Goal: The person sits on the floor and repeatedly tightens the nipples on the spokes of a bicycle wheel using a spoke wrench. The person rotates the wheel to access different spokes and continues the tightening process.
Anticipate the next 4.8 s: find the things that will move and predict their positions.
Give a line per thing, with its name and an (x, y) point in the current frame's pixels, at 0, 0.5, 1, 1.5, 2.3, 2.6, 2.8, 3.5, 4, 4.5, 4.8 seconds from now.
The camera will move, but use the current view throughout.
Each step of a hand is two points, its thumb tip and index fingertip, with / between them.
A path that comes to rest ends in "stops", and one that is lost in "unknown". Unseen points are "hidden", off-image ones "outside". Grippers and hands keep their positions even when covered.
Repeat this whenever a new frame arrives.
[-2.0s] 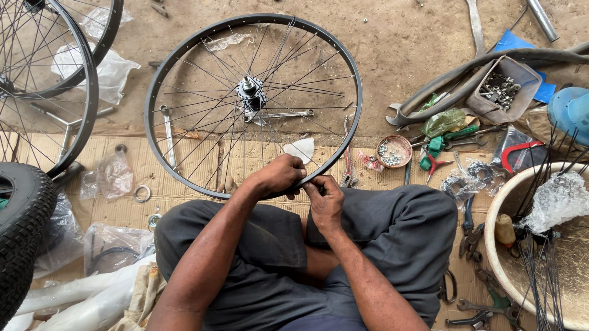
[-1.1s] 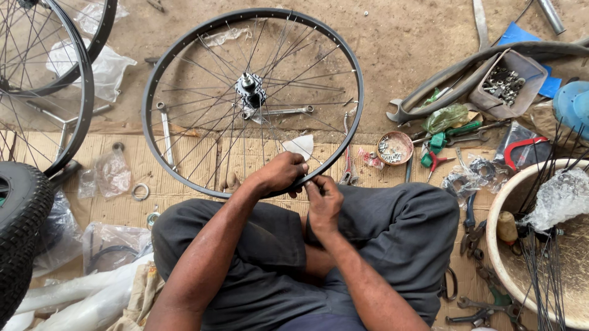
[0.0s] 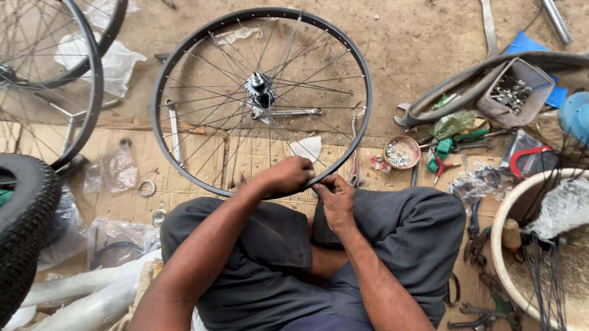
black bicycle wheel with spokes: (261, 101) (263, 103) (264, 104) (264, 105) (264, 108) (271, 110) (261, 111) (260, 113) stops
left hand: (316, 175)/(308, 180) (316, 176)/(310, 179) (316, 174)/(308, 180) (316, 173)/(310, 182) (280, 197)/(278, 197) (277, 182)/(275, 183) (290, 154)/(285, 149) (278, 125)/(278, 126) (279, 128)/(281, 130) (276, 126)/(279, 125) (275, 133)/(276, 130)
right hand: (315, 186)/(316, 184) (316, 186)/(317, 185) (316, 185)/(317, 183) (316, 188)/(317, 187) (304, 206)/(305, 203) (308, 161)/(309, 152) (289, 113)/(284, 96) (277, 104)/(290, 99) (294, 99)/(299, 102) (297, 131)/(300, 127) (293, 140)/(300, 139)

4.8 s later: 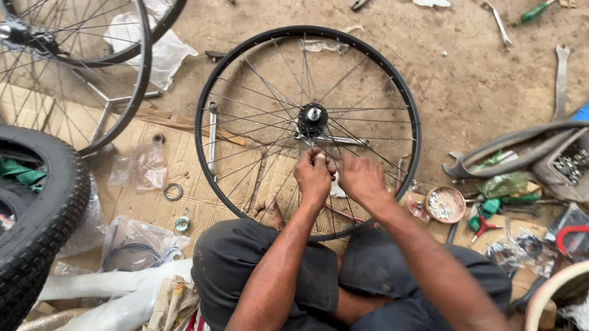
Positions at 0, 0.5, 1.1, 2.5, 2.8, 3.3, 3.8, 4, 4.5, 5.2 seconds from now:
left hand: (322, 154)/(323, 150) (334, 157)/(330, 151) (338, 166)/(338, 156) (353, 204)/(346, 203) (354, 205)/(348, 204) (352, 203)/(347, 204) (352, 202)/(346, 203) (352, 203)/(346, 204) (351, 215)/(344, 211) (355, 214)/(343, 214)
right hand: (340, 165)/(346, 164) (351, 185)/(360, 180) (347, 214)/(348, 207) (353, 231)/(355, 227) (349, 227)/(352, 227) (350, 224)/(355, 225) stops

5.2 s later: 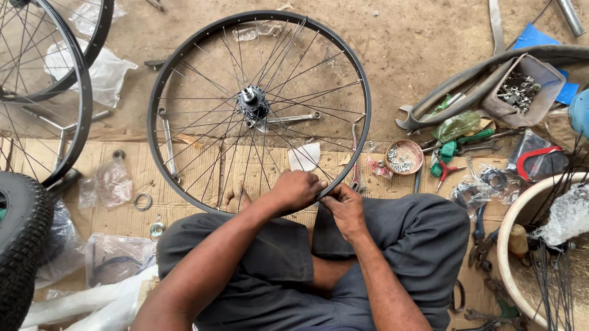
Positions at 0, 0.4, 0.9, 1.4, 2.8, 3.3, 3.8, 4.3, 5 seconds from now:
black bicycle wheel with spokes: (259, 112) (256, 113) (262, 110) (252, 120) (247, 112) stops
left hand: (321, 187)/(311, 191) (319, 187)/(314, 187) (323, 184)/(311, 188) (309, 190)/(295, 197) (314, 178)/(312, 187) (313, 175)/(310, 185) (311, 178)/(312, 184) (314, 176)/(304, 182) (310, 178)/(309, 181)
right hand: (322, 197)/(324, 196) (323, 197)/(324, 196) (321, 196)/(322, 195) (324, 199)/(325, 197) (314, 192)/(316, 190) (314, 188)/(322, 187) stops

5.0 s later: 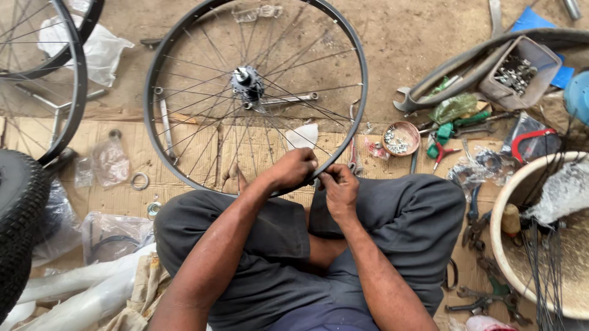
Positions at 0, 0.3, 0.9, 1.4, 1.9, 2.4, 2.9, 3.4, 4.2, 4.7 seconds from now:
left hand: (314, 163)/(313, 167) (315, 165)/(312, 169) (318, 165)/(315, 171) (320, 163)/(312, 168) (317, 166)/(314, 168) (319, 164)/(309, 170) (316, 168)/(308, 176) (296, 178)/(292, 177) (271, 177)/(260, 183) (268, 175)/(259, 178)
right hand: (321, 173)/(324, 171) (319, 173)/(322, 171) (321, 177)/(323, 174) (320, 177)/(321, 176) (320, 177)/(321, 177) (321, 176)/(323, 178) (319, 179)/(319, 178) (305, 187)/(300, 179) (395, 147)/(386, 133) (398, 147)/(387, 140)

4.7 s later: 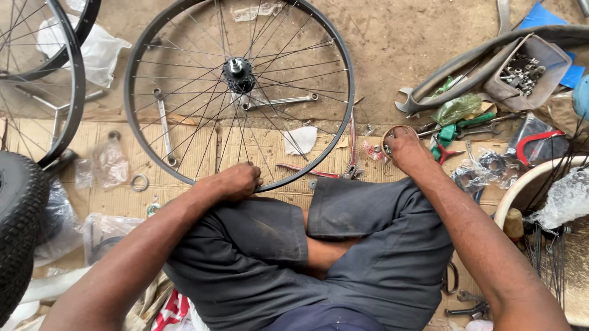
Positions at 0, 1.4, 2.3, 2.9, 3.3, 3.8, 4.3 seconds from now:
left hand: (263, 179)/(254, 182) (266, 98)/(261, 96) (291, 135)/(288, 141) (293, 152)/(292, 158) (298, 151)/(292, 156) (300, 151)/(293, 156) (306, 158)/(300, 159)
right hand: (397, 151)/(386, 143) (441, 128)/(443, 125) (337, 170)/(338, 169) (304, 180)/(303, 175) (297, 174)/(300, 173) (299, 174)/(305, 173) (306, 171)/(310, 167)

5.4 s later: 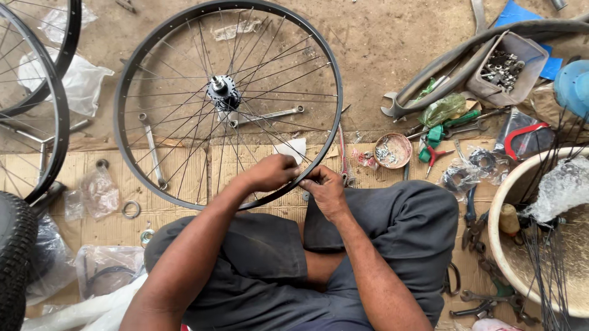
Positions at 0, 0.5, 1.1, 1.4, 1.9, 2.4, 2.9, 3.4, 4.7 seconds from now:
left hand: (299, 171)/(294, 173) (297, 171)/(288, 176) (259, 183)/(256, 189) (273, 183)/(272, 187) (276, 183)/(272, 184) (300, 172)/(296, 168) (297, 164)/(297, 174) (299, 165)/(297, 176) (302, 168)/(302, 174)
right hand: (301, 182)/(303, 179) (300, 182)/(301, 180) (330, 167)/(329, 164) (340, 164)/(336, 160) (327, 174)/(326, 169) (305, 186)/(306, 181) (301, 177)/(306, 176) stops

